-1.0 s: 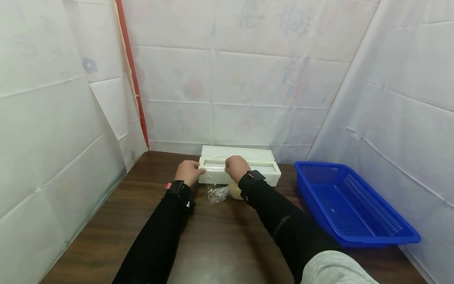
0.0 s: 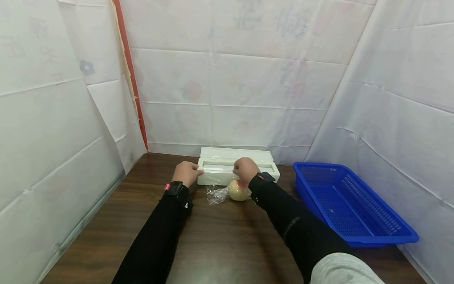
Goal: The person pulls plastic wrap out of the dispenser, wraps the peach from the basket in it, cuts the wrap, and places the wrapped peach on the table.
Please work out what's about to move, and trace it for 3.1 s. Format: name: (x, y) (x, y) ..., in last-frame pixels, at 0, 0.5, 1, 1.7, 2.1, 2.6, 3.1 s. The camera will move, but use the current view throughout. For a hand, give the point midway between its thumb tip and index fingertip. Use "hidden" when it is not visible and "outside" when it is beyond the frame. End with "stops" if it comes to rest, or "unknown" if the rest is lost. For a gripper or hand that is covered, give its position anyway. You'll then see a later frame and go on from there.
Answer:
right hand: (228, 173) (228, 174) (231, 174) (234, 174) (243, 175) (250, 175) (259, 175)

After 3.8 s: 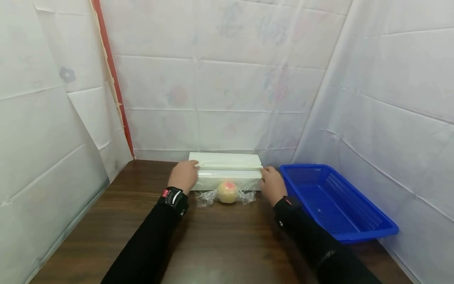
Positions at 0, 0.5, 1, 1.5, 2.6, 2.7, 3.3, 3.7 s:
yellow-pink peach: (228, 192) (229, 193) (234, 205) (243, 224) (242, 218) (242, 217) (245, 209) (245, 209)
clear plastic wrap sheet: (227, 190) (229, 191) (234, 202) (240, 227) (242, 221) (242, 219) (248, 214) (247, 214)

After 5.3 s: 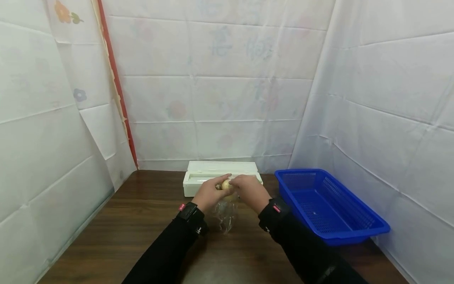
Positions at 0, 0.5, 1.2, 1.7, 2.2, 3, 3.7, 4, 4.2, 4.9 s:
clear plastic wrap sheet: (226, 205) (230, 204) (230, 202) (230, 205) (231, 205) (235, 186) (234, 182) stops
right hand: (225, 186) (228, 174) (226, 177) (221, 182) (224, 180) (234, 184) (230, 176) (227, 168) (227, 172) (229, 174)

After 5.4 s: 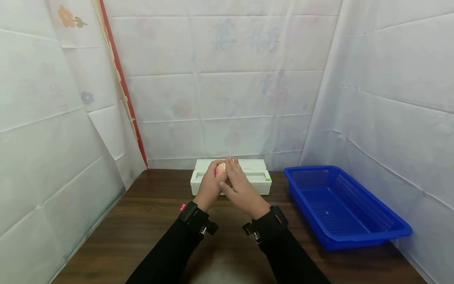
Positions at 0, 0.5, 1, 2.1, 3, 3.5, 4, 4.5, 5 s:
yellow-pink peach: (223, 172) (235, 175) (231, 181) (234, 179) (233, 178) (232, 181) (230, 173) (232, 172) (234, 171)
clear plastic wrap sheet: (223, 172) (235, 175) (231, 181) (234, 179) (233, 178) (232, 181) (230, 173) (232, 172) (234, 171)
left hand: (223, 167) (224, 163) (222, 162) (228, 168) (229, 168) (229, 170) (220, 163) (219, 158) (223, 160)
right hand: (217, 170) (224, 167) (225, 168) (231, 161) (235, 160) (228, 166) stops

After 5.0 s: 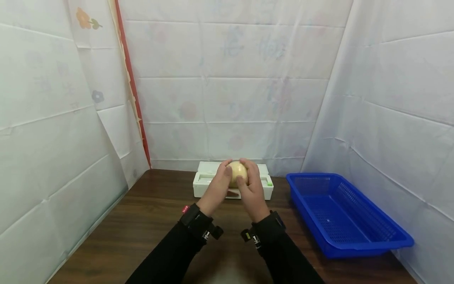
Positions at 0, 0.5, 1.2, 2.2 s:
yellow-pink peach: (237, 174) (235, 176) (236, 180) (240, 216)
clear plastic wrap sheet: (237, 174) (235, 176) (236, 180) (240, 216)
left hand: (227, 163) (226, 164) (228, 167) (236, 205)
right hand: (233, 167) (237, 163) (234, 169) (235, 207)

